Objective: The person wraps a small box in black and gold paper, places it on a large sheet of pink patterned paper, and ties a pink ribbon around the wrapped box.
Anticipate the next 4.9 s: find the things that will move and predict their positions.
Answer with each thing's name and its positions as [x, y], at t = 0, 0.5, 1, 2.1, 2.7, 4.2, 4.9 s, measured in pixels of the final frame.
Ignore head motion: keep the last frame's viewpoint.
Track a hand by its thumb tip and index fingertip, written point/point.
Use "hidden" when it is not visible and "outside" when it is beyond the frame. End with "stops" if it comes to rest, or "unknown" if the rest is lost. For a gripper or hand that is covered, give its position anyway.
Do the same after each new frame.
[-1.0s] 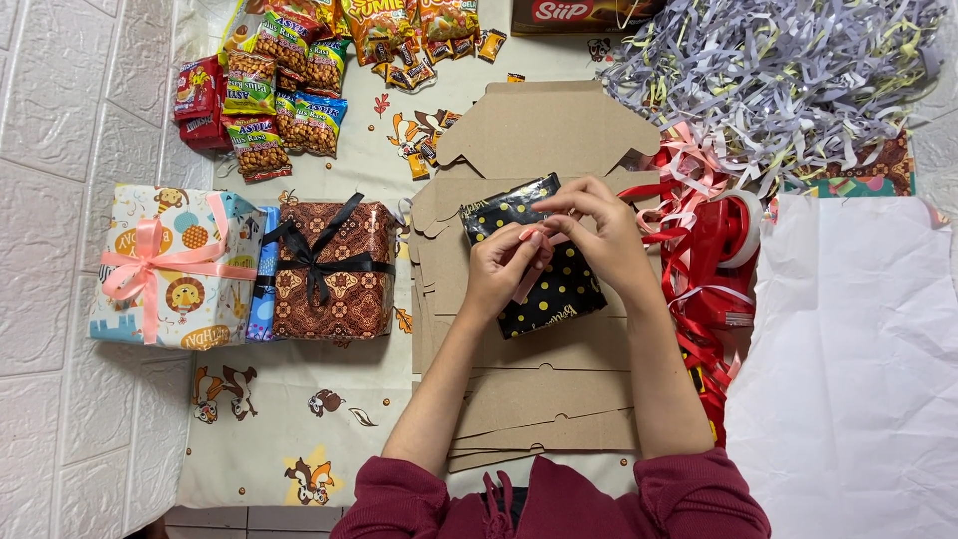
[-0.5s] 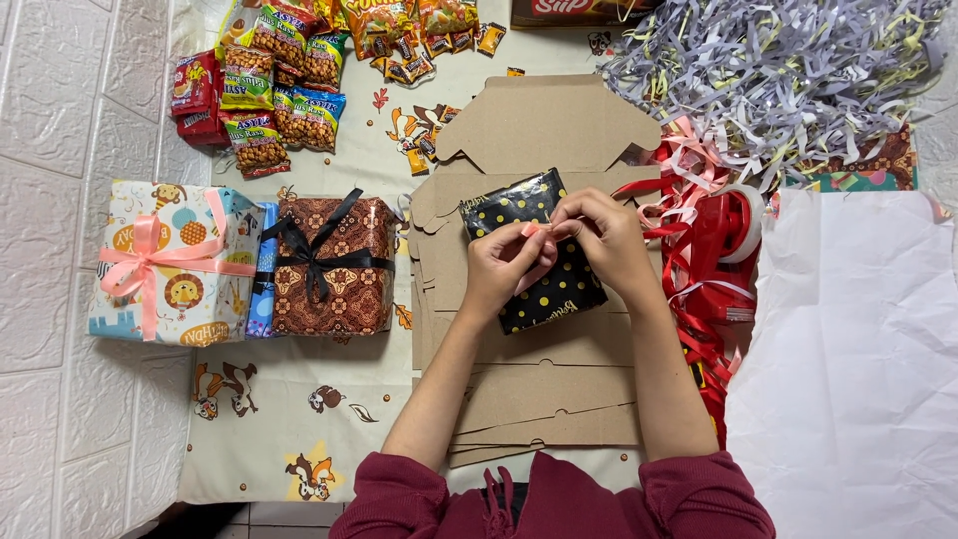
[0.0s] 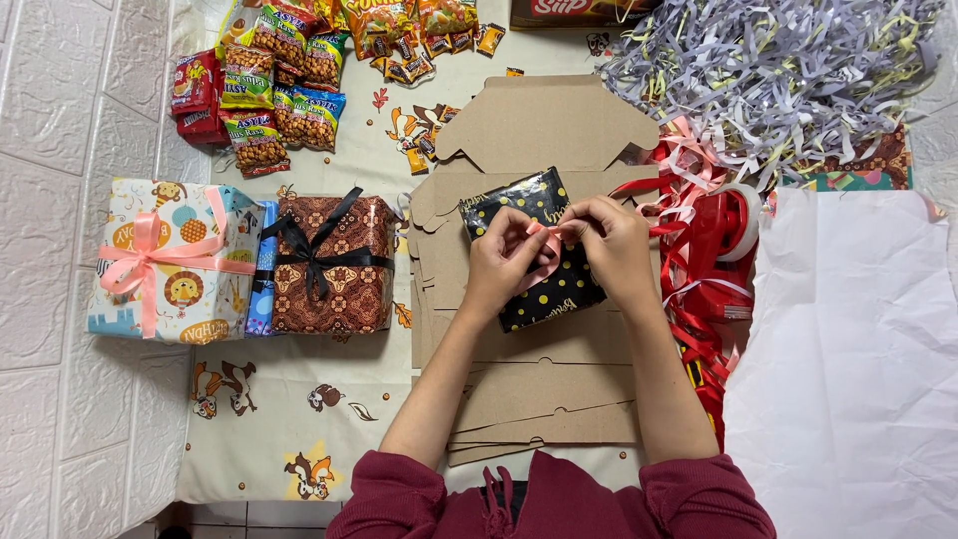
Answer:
left hand: [539, 231]/[531, 232] [535, 227]/[525, 230] [534, 225]/[523, 232] [530, 223]/[521, 228] [538, 231]/[530, 236] [537, 230]/[529, 236] [529, 286]/[519, 299]
right hand: [562, 217]/[563, 226] [540, 249]/[538, 248] [532, 254]/[545, 224] [541, 241]/[537, 242] [537, 240]/[540, 234] [543, 226]/[541, 222] [537, 206]/[540, 207]

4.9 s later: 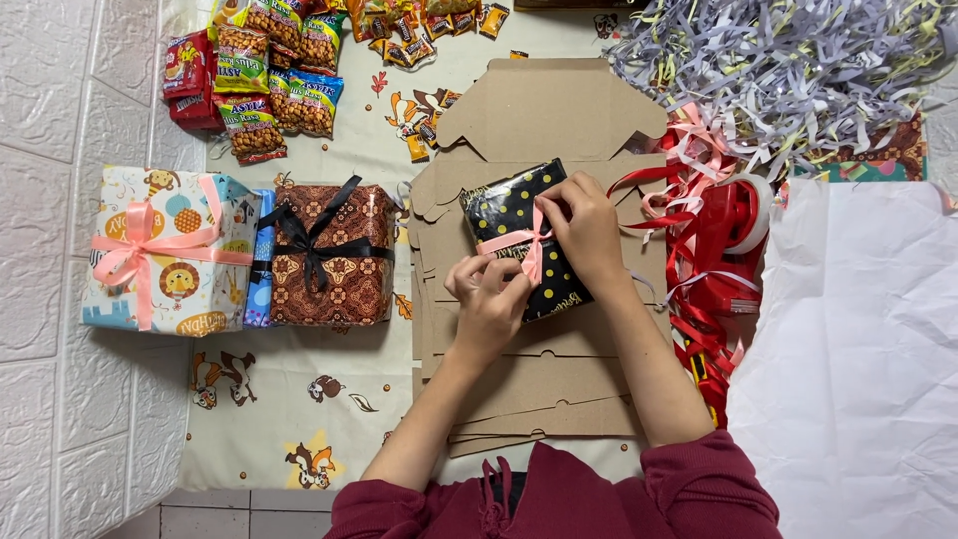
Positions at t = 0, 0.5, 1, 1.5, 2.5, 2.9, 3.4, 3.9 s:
black and gold polka-dot gift box: [531, 243] [531, 243] [531, 248] [451, 246] [304, 248] [312, 240] [292, 233] [291, 233]
pink ribbon: [536, 237] [535, 237] [534, 237] [456, 232] [296, 238] [308, 229] [282, 213] [285, 210]
lavender paper shred: [644, 283] [644, 283] [644, 283] [644, 283] [644, 283] [478, 234] [506, 214] [592, 217]
left hand: [532, 279]/[521, 292] [475, 285]/[479, 266] [506, 298]/[478, 263] [440, 314]/[369, 259] [261, 309]/[218, 292] [398, 298]/[383, 268] [360, 279]/[356, 251] [520, 237]/[506, 205]
right hand: [541, 197]/[544, 198] [612, 201]/[614, 190] [593, 265]/[588, 255] [508, 290]/[517, 279] [387, 268]/[396, 226] [388, 253]/[393, 250] [523, 225]/[526, 226] [663, 219]/[751, 185]

